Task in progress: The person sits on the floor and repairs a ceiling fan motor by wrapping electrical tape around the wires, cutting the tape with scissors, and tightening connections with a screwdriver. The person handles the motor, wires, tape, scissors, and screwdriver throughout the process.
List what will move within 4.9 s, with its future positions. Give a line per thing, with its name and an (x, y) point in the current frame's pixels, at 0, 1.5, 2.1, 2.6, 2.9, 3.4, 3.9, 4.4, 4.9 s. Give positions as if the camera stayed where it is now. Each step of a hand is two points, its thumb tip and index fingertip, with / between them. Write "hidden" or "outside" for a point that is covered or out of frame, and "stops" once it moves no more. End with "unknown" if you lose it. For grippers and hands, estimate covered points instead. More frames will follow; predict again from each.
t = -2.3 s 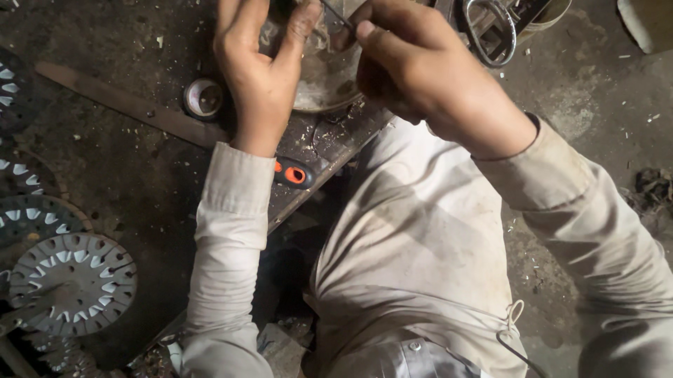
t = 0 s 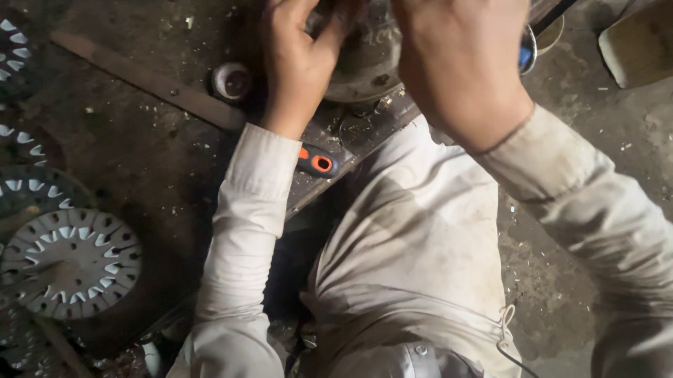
blue-handled screwdriver: (523, 55) (350, 39) (339, 31) (352, 45) (354, 37) (356, 38) (382, 29) (434, 213) (419, 48)
left hand: (349, 7)/outside (310, 8)/(308, 3) (304, 20)/outside (314, 17)/outside (323, 11)/outside (332, 4)/outside (336, 3)/outside (363, 10)/outside (358, 5)/outside
right hand: (422, 20)/(410, 13) (378, 40)/outside (380, 38)/outside (385, 31)/outside (397, 18)/outside (377, 9)/outside (389, 34)/outside (426, 151)/(398, 198) (409, 51)/(407, 17)

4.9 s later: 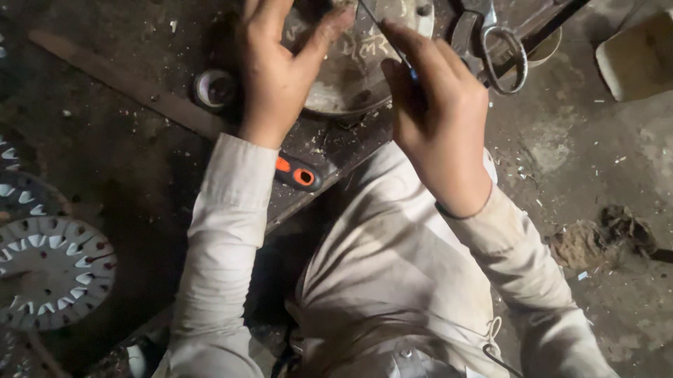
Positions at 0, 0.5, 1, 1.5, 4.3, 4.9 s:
blue-handled screwdriver: (405, 63) (392, 48) (417, 53) (395, 26) hidden (406, 11)
right hand: (395, 65)/(393, 32) (403, 55)/(388, 35) (400, 53)/(399, 24) (414, 39)/(423, 45) (371, 25)/(369, 9) (367, 28)/(364, 13)

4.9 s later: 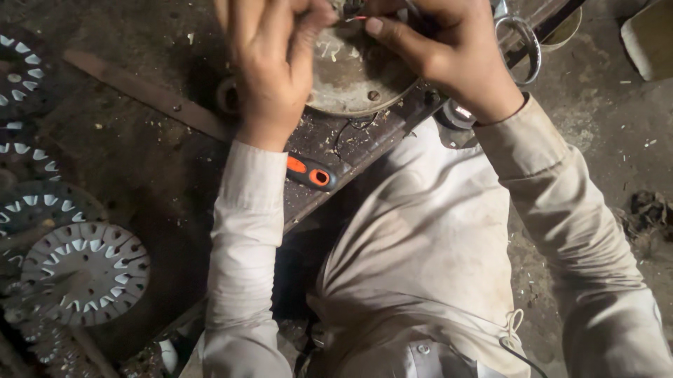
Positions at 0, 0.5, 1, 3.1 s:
left hand: (331, 12)/(317, 4) (342, 23)/(330, 24) (332, 25)/outside (327, 16)/outside
right hand: (375, 29)/(372, 14) (371, 33)/(370, 24) (384, 17)/(394, 24) unknown

